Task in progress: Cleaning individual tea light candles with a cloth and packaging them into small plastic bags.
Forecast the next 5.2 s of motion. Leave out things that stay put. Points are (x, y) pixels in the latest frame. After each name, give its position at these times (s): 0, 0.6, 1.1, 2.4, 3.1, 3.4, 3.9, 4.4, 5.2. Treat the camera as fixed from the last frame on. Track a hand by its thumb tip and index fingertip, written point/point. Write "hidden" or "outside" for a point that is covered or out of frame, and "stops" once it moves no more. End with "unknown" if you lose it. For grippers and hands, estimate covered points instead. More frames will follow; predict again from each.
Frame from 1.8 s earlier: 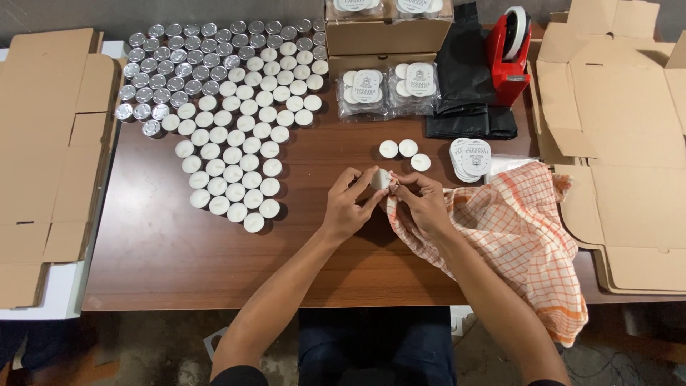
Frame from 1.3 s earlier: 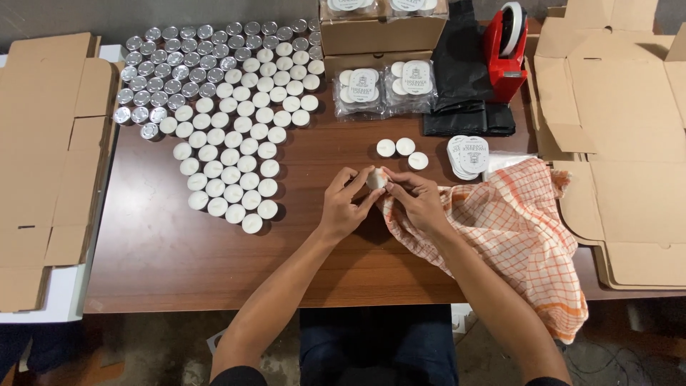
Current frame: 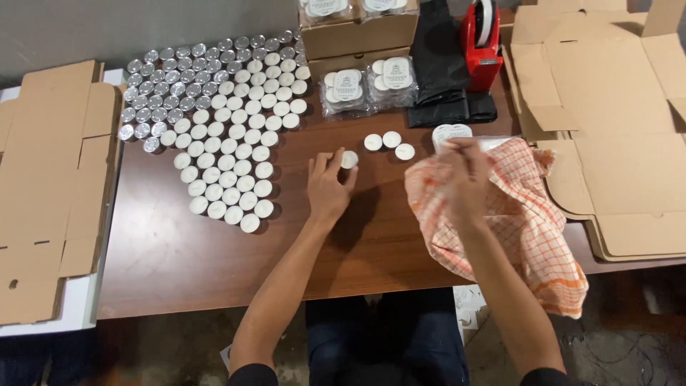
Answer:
orange checkered cloth: (502, 214) (501, 203) (547, 223) (627, 194) stops
left hand: (355, 168)/(343, 150) (358, 168)/(338, 147) (345, 166)/(332, 147) (347, 169)/(338, 151) (341, 166)/(338, 149) (338, 167)/(337, 150) (335, 168)/(337, 149) (330, 171)/(332, 151) (328, 172)/(330, 151)
right hand: (446, 153)/(446, 142) (482, 242)/(496, 219) (589, 223)/(586, 213) (518, 247)/(514, 241) (519, 222)/(522, 220) (522, 230)/(528, 236) (520, 234)/(514, 219) (522, 228)/(523, 226) (526, 239)/(523, 234)

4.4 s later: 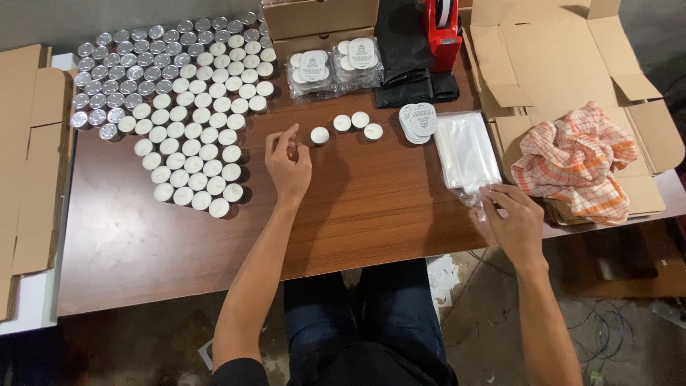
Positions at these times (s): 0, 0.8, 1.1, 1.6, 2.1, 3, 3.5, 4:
small clear plastic bag: hidden (468, 159) (468, 159) (467, 162) (468, 167) (502, 219) (355, 158) (325, 133)
left hand: (298, 148)/(299, 128) (296, 149)/(297, 128) (295, 149)/(297, 128) (295, 150)/(296, 129) (294, 150)/(295, 128) (297, 142)/(299, 125) (288, 149)/(339, 188) (297, 136)/(310, 114)
right hand: (482, 196)/(482, 194) (486, 206)/(483, 201) (485, 206)/(483, 202) (486, 210)/(485, 208) (491, 216)/(487, 213) (541, 221)/(543, 228) (387, 160)/(395, 127) (354, 132)/(356, 129)

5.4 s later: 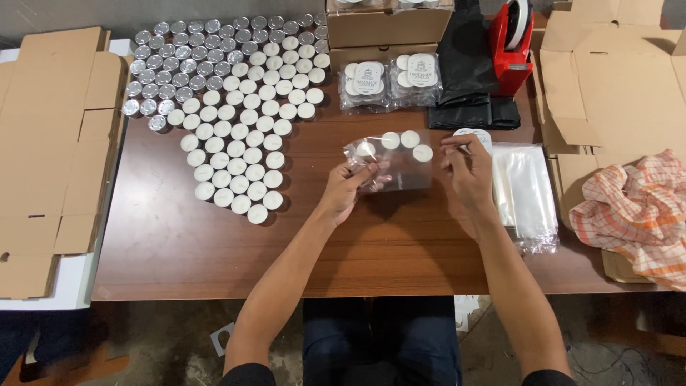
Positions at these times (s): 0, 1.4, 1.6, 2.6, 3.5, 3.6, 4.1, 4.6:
white tea light candle: (422, 153) (404, 170) (400, 168) (389, 163) (372, 154) stops
white tea light candle: (409, 138) (409, 138) (409, 138) (409, 138) (409, 138) (409, 138) (419, 150) (433, 159)
small clear plastic bag: (390, 162) (408, 177) (408, 177) (404, 179) (395, 170) stops
left hand: (376, 165)/(377, 158) (396, 178)/(398, 163) (397, 180)/(397, 163) (382, 181)/(385, 168) (368, 157)/(370, 150) stops
right hand: (450, 149)/(443, 141) (411, 184)/(413, 160) (412, 177)/(414, 169) (422, 173)/(405, 172) (417, 155)/(418, 139) (414, 160)/(414, 142) (417, 161)/(431, 147) (431, 174)/(439, 149)

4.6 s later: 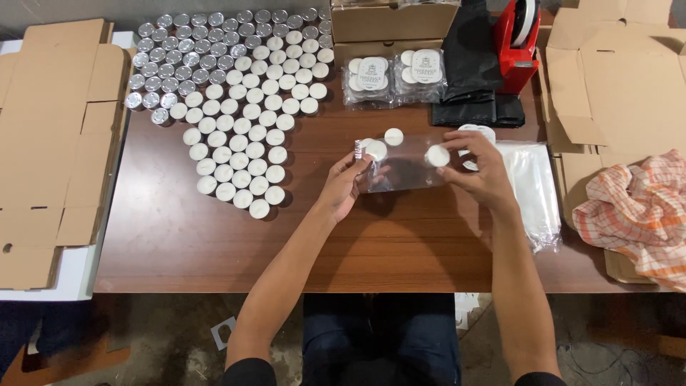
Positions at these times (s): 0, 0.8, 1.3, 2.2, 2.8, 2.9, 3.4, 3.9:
white tea light candle: (376, 151) (388, 159) (391, 164) (373, 149) (363, 143) (368, 147) (376, 154) (385, 163)
white tea light candle: (437, 157) (400, 180) (395, 185) (378, 171) (368, 166) (372, 169) (377, 175) (386, 183)
white tea light candle: (393, 136) (393, 136) (393, 136) (393, 136) (417, 156) (416, 156) (443, 155) (419, 168)
small clear plastic bag: (402, 166) (410, 173) (412, 178) (401, 157) (390, 152) (395, 155) (404, 165) (410, 171)
left hand: (371, 154)/(373, 149) (381, 162)/(383, 157) (383, 168)/(385, 161) (367, 154)/(374, 147) (359, 147)/(366, 140) (364, 152)/(370, 144) (366, 159)/(373, 153) (378, 165)/(383, 161)
right hand: (435, 171)/(443, 146) (423, 179)/(411, 171) (430, 179)/(410, 181) (449, 153)/(436, 143) (414, 165)/(426, 149) (413, 167)/(427, 151) (439, 170)/(448, 145) (429, 181)/(432, 148)

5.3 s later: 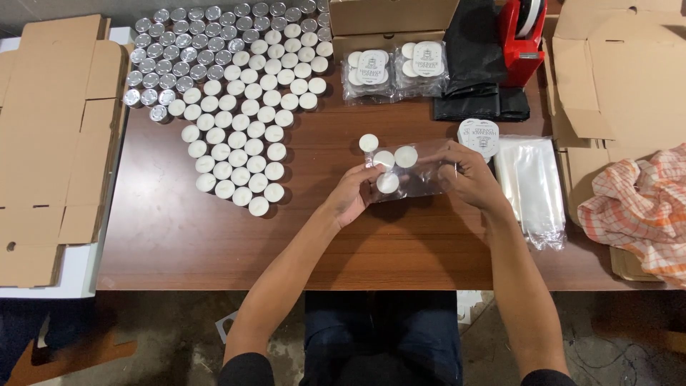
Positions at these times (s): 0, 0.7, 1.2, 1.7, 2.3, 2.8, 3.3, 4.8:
white tea light candle: (369, 143) (396, 150) (414, 155) (453, 143) (423, 170) (415, 167) stops
white tea light candle: (383, 161) (343, 136) (353, 140) (366, 147) (381, 159) (378, 155) (375, 155) (393, 184)
white tea light candle: (387, 182) (353, 158) (361, 163) (370, 170) (384, 181) (385, 178) (383, 178) (414, 183)
white tea light candle: (405, 157) (365, 123) (375, 130) (389, 141) (405, 157) (401, 148) (396, 144) (393, 167)
small clear plastic bag: (409, 169) (375, 137) (383, 146) (397, 156) (409, 169) (406, 162) stops
left hand: (387, 164)/(392, 162) (345, 139)/(349, 126) (357, 143)/(359, 134) (371, 149)/(377, 141) (379, 165)/(384, 159) (377, 163)/(380, 157) (375, 162)/(378, 155) (389, 164)/(397, 154)
right hand: (441, 169)/(420, 161) (382, 171)/(386, 150) (411, 171)/(422, 146) (446, 161)/(456, 134) (431, 185)/(423, 154) (451, 158)/(431, 160) (427, 176)/(422, 160) (423, 159)/(420, 146)

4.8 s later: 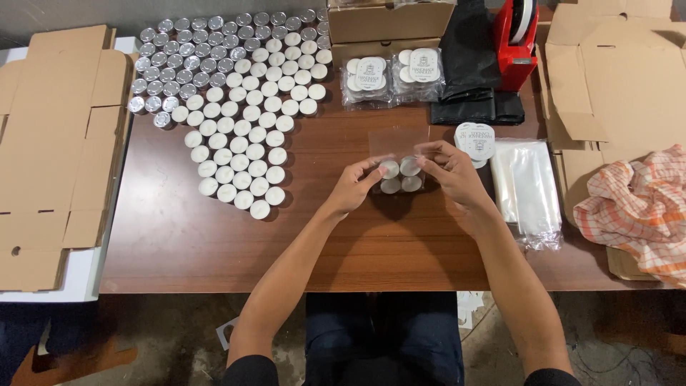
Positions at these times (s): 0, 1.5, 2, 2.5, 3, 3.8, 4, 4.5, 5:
white printed label card: (478, 142) (478, 142) (481, 138) (413, 116) (396, 142) (397, 164) (394, 161) (394, 168) (394, 169)
left hand: (385, 166)/(393, 156) (383, 167)/(392, 151) (383, 171)/(390, 150) (382, 177)/(394, 148) (377, 184)/(397, 149) stops
right hand: (418, 161)/(415, 148) (473, 154)/(502, 143) (494, 145)/(499, 135) (425, 109)/(432, 96) (408, 122)/(394, 121) (400, 150)/(403, 148) (400, 143)/(405, 141) (401, 147)/(399, 144) (403, 146)/(396, 146)

